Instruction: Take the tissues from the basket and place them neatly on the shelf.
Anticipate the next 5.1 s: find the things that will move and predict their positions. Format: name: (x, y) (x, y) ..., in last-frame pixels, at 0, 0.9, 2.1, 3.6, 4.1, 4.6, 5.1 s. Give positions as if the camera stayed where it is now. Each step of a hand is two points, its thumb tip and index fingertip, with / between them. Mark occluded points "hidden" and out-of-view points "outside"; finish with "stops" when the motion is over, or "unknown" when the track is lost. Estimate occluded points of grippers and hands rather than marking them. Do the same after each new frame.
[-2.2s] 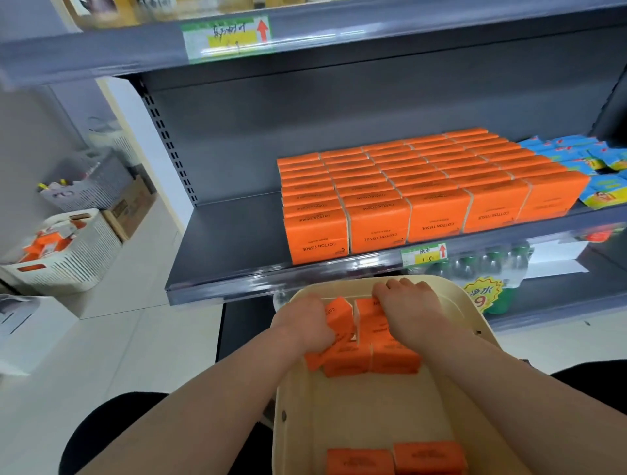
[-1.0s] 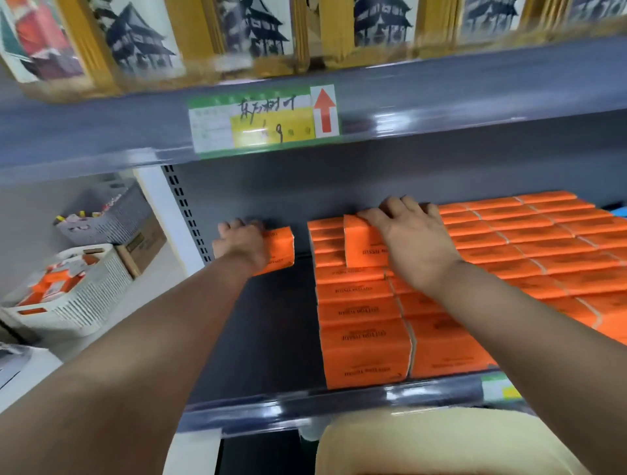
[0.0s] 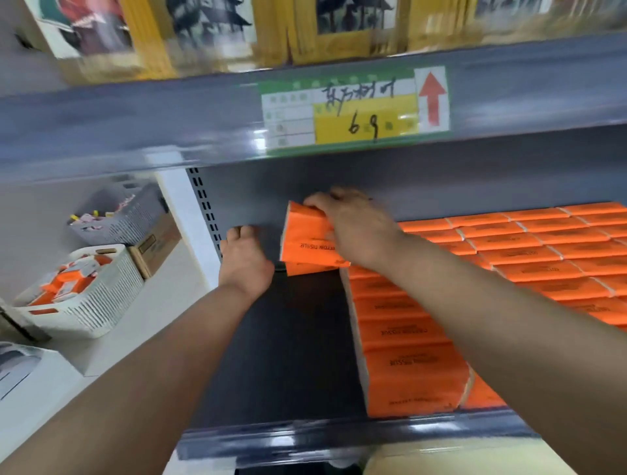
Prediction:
orange tissue pack: (315, 236) (314, 265) (307, 258) stops
left hand: (253, 258)/(251, 228) (290, 286)/(306, 262) (470, 473)/(490, 426) outside outside outside outside
right hand: (331, 226)/(305, 198) (357, 252)/(336, 240) outside outside outside outside outside

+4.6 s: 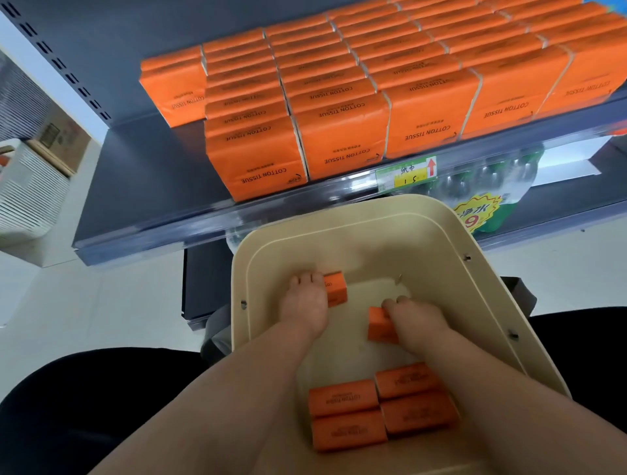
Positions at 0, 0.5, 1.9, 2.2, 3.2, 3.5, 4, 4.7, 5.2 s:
orange tissue pack: (326, 290) (328, 303) (125, 128) (147, 118) (170, 83) stops
orange tissue pack: (388, 325) (384, 318) (248, 66) (237, 50) (204, 45) (132, 90) (171, 114) (176, 113) (176, 113)
left hand: (313, 298)/(315, 273) (310, 295)/(309, 289) (81, 136)/(77, 106) (99, 116)/(113, 91) (132, 111)/(97, 76) (69, 108)/(40, 64) (125, 122)/(126, 88) (181, 127)/(194, 83) (340, 297)/(349, 271)
right hand: (398, 314)/(386, 304) (397, 310)/(387, 298) (290, 55)/outside (271, 30)/outside (219, 11)/outside (133, 66)/(94, 44) (181, 91)/(148, 66) (280, 150)/(248, 135) (412, 307)/(389, 294)

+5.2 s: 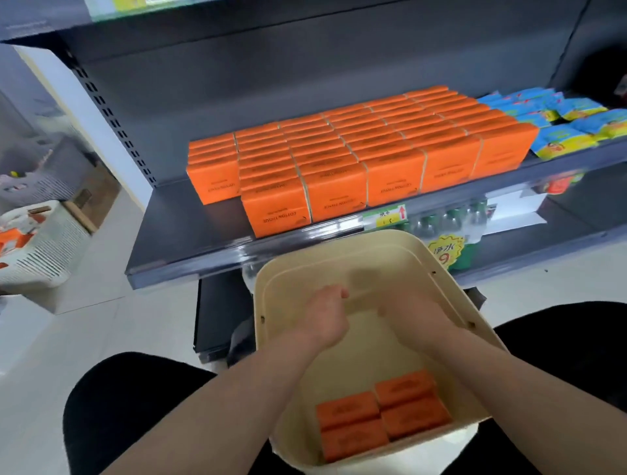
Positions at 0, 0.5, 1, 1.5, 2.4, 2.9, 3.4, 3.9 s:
orange tissue pack: (348, 410) (348, 410) (353, 410) (352, 411) (350, 385) (302, 250) (201, 203) (219, 184)
orange tissue pack: (405, 388) (405, 388) (399, 393) (393, 375) (386, 333) (370, 255) (261, 152) (259, 148)
left hand: (338, 309)/(344, 291) (339, 371)/(342, 352) (335, 371)/(341, 353) (338, 377)/(339, 360) (334, 380)/(331, 368) (284, 251)/(282, 230) (169, 192)/(174, 182) (188, 180)/(200, 159)
right hand: (395, 316)/(377, 308) (398, 382)/(386, 360) (401, 379)/(387, 362) (401, 365)/(386, 356) (398, 329)/(385, 312) (394, 253)/(370, 223) (291, 138)/(266, 121) (291, 142)/(261, 118)

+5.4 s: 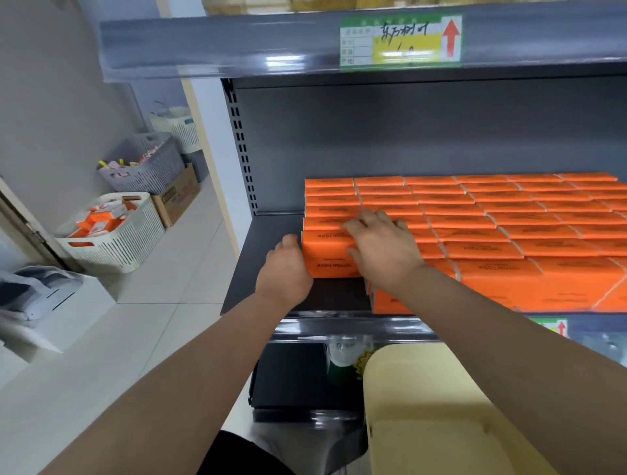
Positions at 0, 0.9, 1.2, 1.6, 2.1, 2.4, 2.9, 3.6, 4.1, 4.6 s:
orange tissue pack: outside outside outside outside outside outside outside outside (514, 467) (356, 312)
orange tissue pack: outside outside outside outside outside outside outside outside (562, 461) (476, 359)
left hand: (297, 264)/(297, 250) (455, 458)/(467, 426) outside outside outside outside outside outside (475, 462)/(464, 416) (315, 284)/(321, 266)
right hand: (351, 245)/(343, 222) outside/(517, 454) outside outside outside outside outside outside (600, 474)/(561, 419) (512, 351)/(473, 310)

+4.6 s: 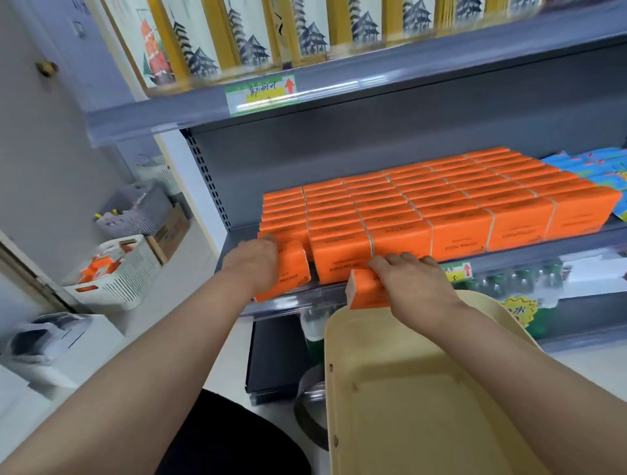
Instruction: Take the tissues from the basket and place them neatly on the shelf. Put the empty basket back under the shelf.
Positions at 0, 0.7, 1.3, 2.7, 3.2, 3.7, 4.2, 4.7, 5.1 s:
orange tissue pack: (284, 271) (288, 253) hidden (282, 247) stops
orange tissue pack: (372, 289) (352, 295) (279, 262) (287, 272) stops
beige plastic basket: (431, 402) (431, 402) (431, 402) (447, 425) (455, 432) (579, 450) outside outside outside
left hand: (258, 261)/(265, 249) (259, 249)/(266, 229) (226, 264)/(235, 239) (345, 376)/(341, 369) (330, 374)/(335, 375) (435, 386)/(440, 389) (575, 381)/(548, 364) (518, 365)/(509, 358) (535, 406)/(502, 392)
right hand: (394, 278)/(368, 256) (363, 285)/(341, 264) (283, 251)/(268, 239) (497, 390)/(486, 352) (529, 421)/(528, 377) outside outside outside outside

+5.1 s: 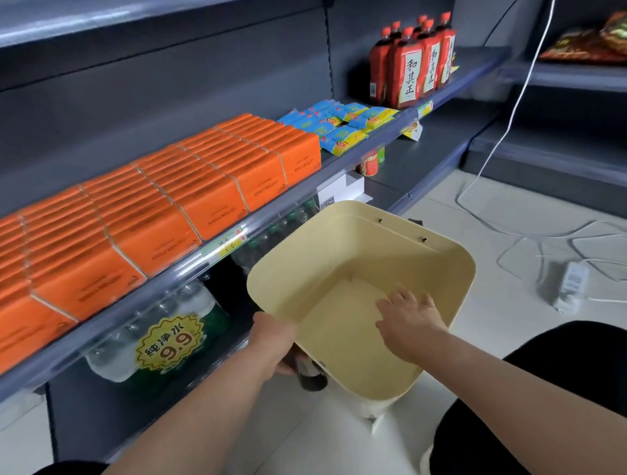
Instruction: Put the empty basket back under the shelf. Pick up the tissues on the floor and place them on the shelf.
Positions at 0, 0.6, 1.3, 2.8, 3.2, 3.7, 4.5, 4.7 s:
left hand: (303, 321)/(290, 322) (295, 316)/(290, 312) (210, 306)/(199, 306) outside outside outside outside outside
right hand: (380, 317)/(380, 302) (393, 296)/(377, 290) (288, 307)/(279, 296) outside outside outside outside outside

